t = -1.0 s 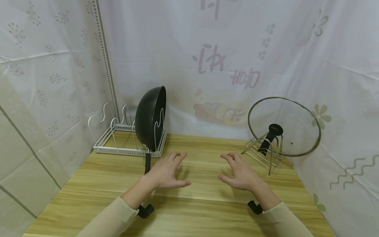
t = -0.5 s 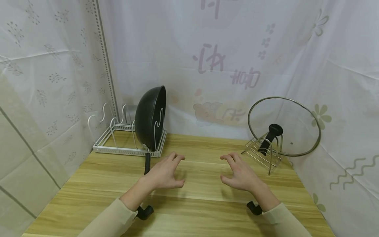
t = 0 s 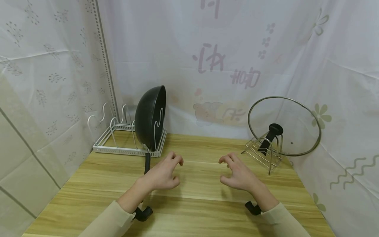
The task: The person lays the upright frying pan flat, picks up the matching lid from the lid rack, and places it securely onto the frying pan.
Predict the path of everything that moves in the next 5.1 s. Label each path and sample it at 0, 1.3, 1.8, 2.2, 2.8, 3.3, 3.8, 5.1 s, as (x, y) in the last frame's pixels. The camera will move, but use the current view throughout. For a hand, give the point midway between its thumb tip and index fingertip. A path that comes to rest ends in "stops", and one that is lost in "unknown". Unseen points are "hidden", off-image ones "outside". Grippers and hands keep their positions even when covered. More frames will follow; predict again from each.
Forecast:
left hand: (174, 173) (148, 162) (137, 162) (141, 170) (147, 181) (149, 183) (149, 183) (145, 183)
right hand: (216, 171) (192, 155) (177, 153) (165, 151) (146, 154) (138, 155) stops

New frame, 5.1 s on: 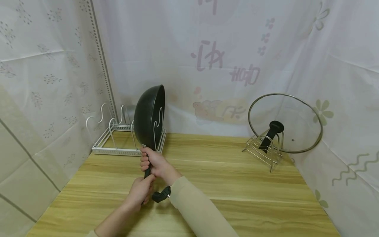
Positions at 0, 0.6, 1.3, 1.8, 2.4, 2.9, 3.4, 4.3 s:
black frying pan: (149, 118) (150, 118) (151, 114) (149, 112) (149, 108) (147, 104) (145, 99) (145, 93)
left hand: (146, 185) (146, 185) (146, 183) (145, 182) (143, 181) (141, 180) (140, 179) (139, 176)
right hand: (137, 153) (137, 153) (137, 152) (136, 150) (136, 148) (133, 146) (131, 145) (131, 140)

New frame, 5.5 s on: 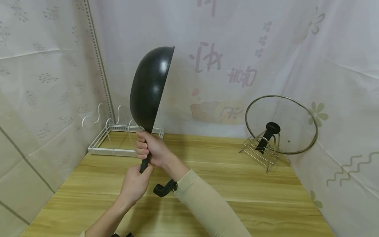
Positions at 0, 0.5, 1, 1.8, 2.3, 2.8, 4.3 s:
black frying pan: (150, 90) (155, 90) (161, 92) (166, 92) (173, 93) (180, 93) (194, 107)
left hand: (142, 175) (146, 174) (148, 175) (151, 176) (151, 176) (153, 175) (159, 170)
right hand: (135, 138) (139, 138) (142, 138) (146, 136) (150, 137) (157, 137) (169, 136)

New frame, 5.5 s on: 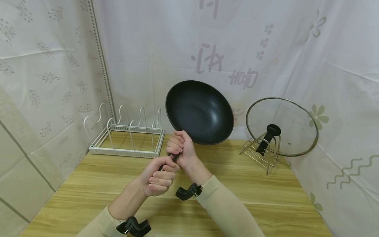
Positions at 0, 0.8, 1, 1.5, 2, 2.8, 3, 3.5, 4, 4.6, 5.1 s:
black frying pan: (199, 113) (203, 118) (204, 118) (206, 122) (207, 125) (207, 127) (207, 129) (207, 131) (208, 134) (209, 137) (209, 139)
left hand: (163, 169) (166, 172) (167, 172) (169, 174) (170, 175) (172, 176) (173, 177) (174, 178) (175, 179) (174, 181) (175, 182)
right hand: (174, 137) (178, 141) (179, 141) (180, 143) (182, 145) (183, 148) (183, 149) (183, 151) (185, 153) (184, 155) (185, 157)

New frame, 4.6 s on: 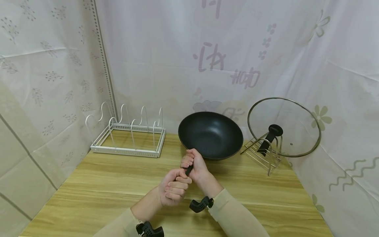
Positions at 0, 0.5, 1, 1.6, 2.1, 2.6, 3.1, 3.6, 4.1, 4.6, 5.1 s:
right hand: (186, 155) (186, 156) (186, 159) (186, 160) (186, 160) (186, 160) (186, 161) (186, 161) (187, 161) (183, 162) (182, 164)

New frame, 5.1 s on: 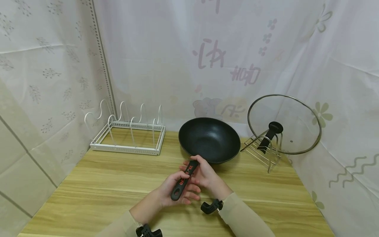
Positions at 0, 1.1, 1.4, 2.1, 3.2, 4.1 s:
left hand: (189, 181) (175, 177) (173, 177) (169, 169) (185, 170) (186, 170)
right hand: (182, 161) (204, 172) (208, 174) (226, 163) (236, 141) (236, 140)

